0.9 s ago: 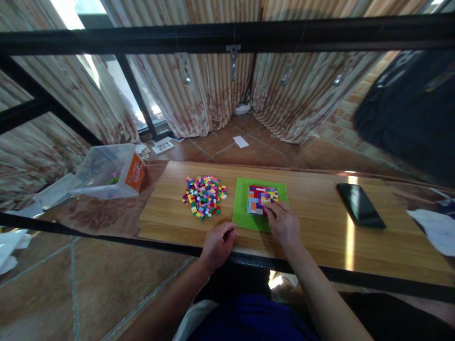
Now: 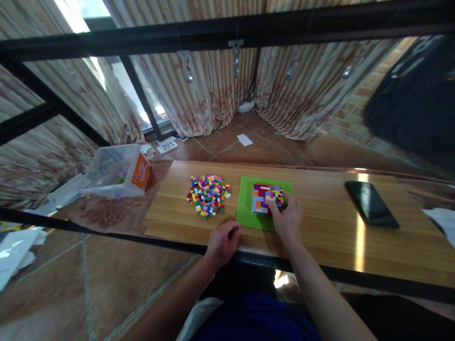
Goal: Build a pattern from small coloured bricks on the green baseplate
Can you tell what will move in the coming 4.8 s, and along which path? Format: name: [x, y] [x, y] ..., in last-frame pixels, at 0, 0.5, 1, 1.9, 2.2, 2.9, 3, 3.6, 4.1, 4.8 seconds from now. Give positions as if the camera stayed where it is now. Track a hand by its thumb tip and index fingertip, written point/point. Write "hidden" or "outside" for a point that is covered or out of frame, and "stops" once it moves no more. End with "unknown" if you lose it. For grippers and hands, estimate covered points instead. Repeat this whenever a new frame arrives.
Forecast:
small green brick: hidden hidden [217, 213] [239, 225] [276, 219] [276, 206] [274, 205] [269, 206] hidden hidden
left hand: [239, 231]/[243, 229] [214, 225]/[218, 222] [207, 222]/[209, 216] [235, 223]/[234, 223] [234, 218]/[233, 217] [234, 221]/[237, 221] stops
right hand: [271, 200]/[281, 193] [266, 207]/[268, 199] [221, 213]/[219, 209] [243, 230]/[238, 224] [277, 221]/[278, 216] [278, 207]/[274, 207] [276, 206]/[272, 207] [274, 206]/[270, 207] [283, 206]/[279, 204] [278, 202]/[278, 205]

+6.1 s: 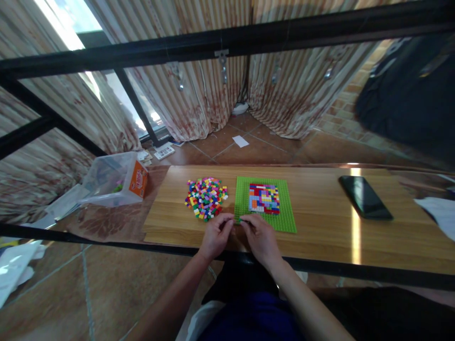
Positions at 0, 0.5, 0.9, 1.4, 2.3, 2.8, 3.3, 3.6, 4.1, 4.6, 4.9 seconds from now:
small dark green brick: [240, 221] [276, 206] [274, 204] [273, 205] hidden hidden hidden hidden hidden hidden hidden
small dark purple brick: hidden hidden hidden hidden hidden hidden [217, 199] [221, 206] [228, 219] [232, 222] [234, 223]
left hand: [233, 221]/[236, 220] [234, 223]/[236, 221] [235, 223]/[237, 222] [235, 223]/[237, 222] [234, 224]/[236, 222] [231, 227]/[235, 230] [233, 226]/[236, 229] [227, 217]/[232, 221] [231, 220]/[231, 219] [232, 222]/[233, 221] [234, 224]/[235, 223]
right hand: [244, 222]/[239, 220] [278, 208]/[274, 206] [276, 207]/[272, 203] [276, 202]/[276, 203] [275, 203]/[273, 203] [225, 200]/[219, 198] [217, 199]/[215, 200] [223, 205]/[220, 206] [229, 222]/[225, 219] [233, 221]/[232, 220] [236, 222]/[234, 223]

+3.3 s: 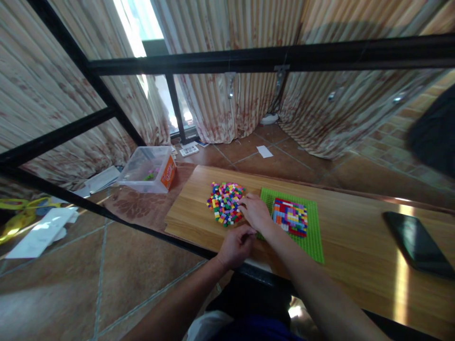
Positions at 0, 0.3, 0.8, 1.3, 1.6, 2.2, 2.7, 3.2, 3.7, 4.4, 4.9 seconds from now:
small dark purple brick: [239, 206] [244, 214] [250, 229] [253, 233] [255, 235] [304, 225] [304, 225] [304, 224] [302, 224] hidden hidden
left hand: [254, 238]/[256, 241] [250, 227]/[253, 232] [254, 230]/[253, 230] [254, 233]/[254, 232] [255, 235]/[256, 234] [254, 233]/[255, 232] [255, 233]/[256, 232] [254, 234]/[256, 232] [255, 234]/[256, 232] [255, 234]/[255, 231] [255, 234]/[255, 226]
right hand: [239, 205]/[237, 206] [247, 214]/[244, 214] [251, 232]/[247, 228] [255, 232]/[253, 230] [258, 234]/[255, 234] [307, 229]/[304, 225] [306, 227]/[303, 224] [306, 226]/[303, 224] [305, 224]/[305, 223] [309, 226]/[305, 226] [256, 237]/[249, 233]

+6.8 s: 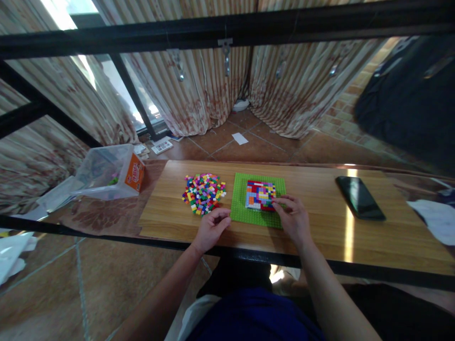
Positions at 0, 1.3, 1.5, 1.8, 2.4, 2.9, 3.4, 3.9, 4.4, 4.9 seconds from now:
small white brick: hidden hidden hidden hidden hidden hidden hidden hidden [240, 232] [249, 232]
left hand: [231, 219]/[231, 214] [232, 220]/[231, 215] [226, 222]/[227, 218] [193, 218]/[193, 212] [195, 215]/[196, 209] [195, 215]/[195, 208] [197, 214]/[199, 209] [195, 207]/[197, 207] [238, 233]/[241, 234] [249, 235]/[250, 235]
right hand: [274, 203]/[272, 201] [272, 204]/[274, 198] [273, 211]/[277, 204] [278, 216]/[278, 212] [284, 218]/[283, 216] [286, 220]/[286, 217] [285, 222]/[285, 219] [288, 220]/[286, 217] [244, 235]/[238, 233] [252, 234]/[245, 233]

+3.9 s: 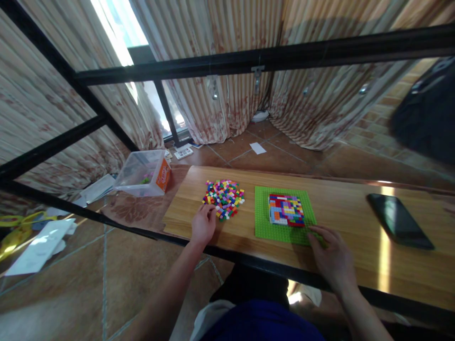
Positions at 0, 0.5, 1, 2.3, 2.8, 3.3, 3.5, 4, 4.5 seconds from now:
small white brick: hidden [262, 238] [273, 239] [279, 218] [283, 218] [278, 217] stops
left hand: [215, 210]/[217, 210] [257, 239]/[259, 241] [268, 243]/[269, 243] [254, 230]/[255, 231] [254, 230]/[256, 231] [254, 230]/[256, 232] [254, 231]/[256, 232] [255, 231]/[258, 226] [253, 234]/[255, 226]
right hand: [310, 233]/[308, 230] [263, 242]/[257, 240] [271, 242]/[264, 241] [279, 219]/[274, 220] [283, 218]/[279, 218] [279, 216]/[276, 219] [278, 216]/[276, 219] [264, 229]/[259, 227] [257, 232]/[251, 232]

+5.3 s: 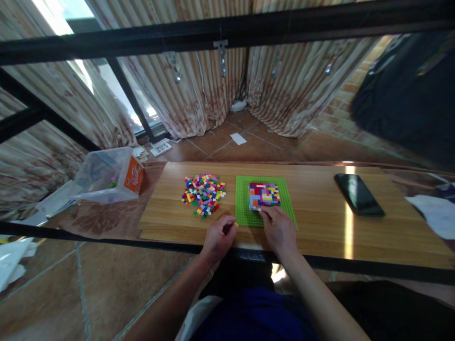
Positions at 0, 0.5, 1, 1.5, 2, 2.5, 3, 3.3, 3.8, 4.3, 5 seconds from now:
small yellow brick: [236, 224] [237, 224] [237, 224] [237, 224] [237, 224] [242, 222] [259, 204] [256, 207] hidden hidden hidden
left hand: [237, 226]/[238, 222] [237, 226]/[239, 223] [236, 226]/[239, 223] [236, 226]/[238, 223] [236, 226]/[239, 222] [237, 227]/[239, 220] [238, 228]/[240, 221] [239, 223]/[243, 217] [247, 218]/[258, 202] [249, 216]/[257, 202] [205, 218]/[204, 204]
right hand: [262, 211]/[258, 210] [260, 208]/[257, 212] [262, 207]/[258, 207] [258, 207]/[256, 202] [251, 220]/[246, 215] [246, 225]/[241, 224] [261, 206]/[260, 208] [259, 206]/[257, 207] [261, 208]/[255, 207] [262, 210]/[255, 206] [272, 228]/[270, 223]

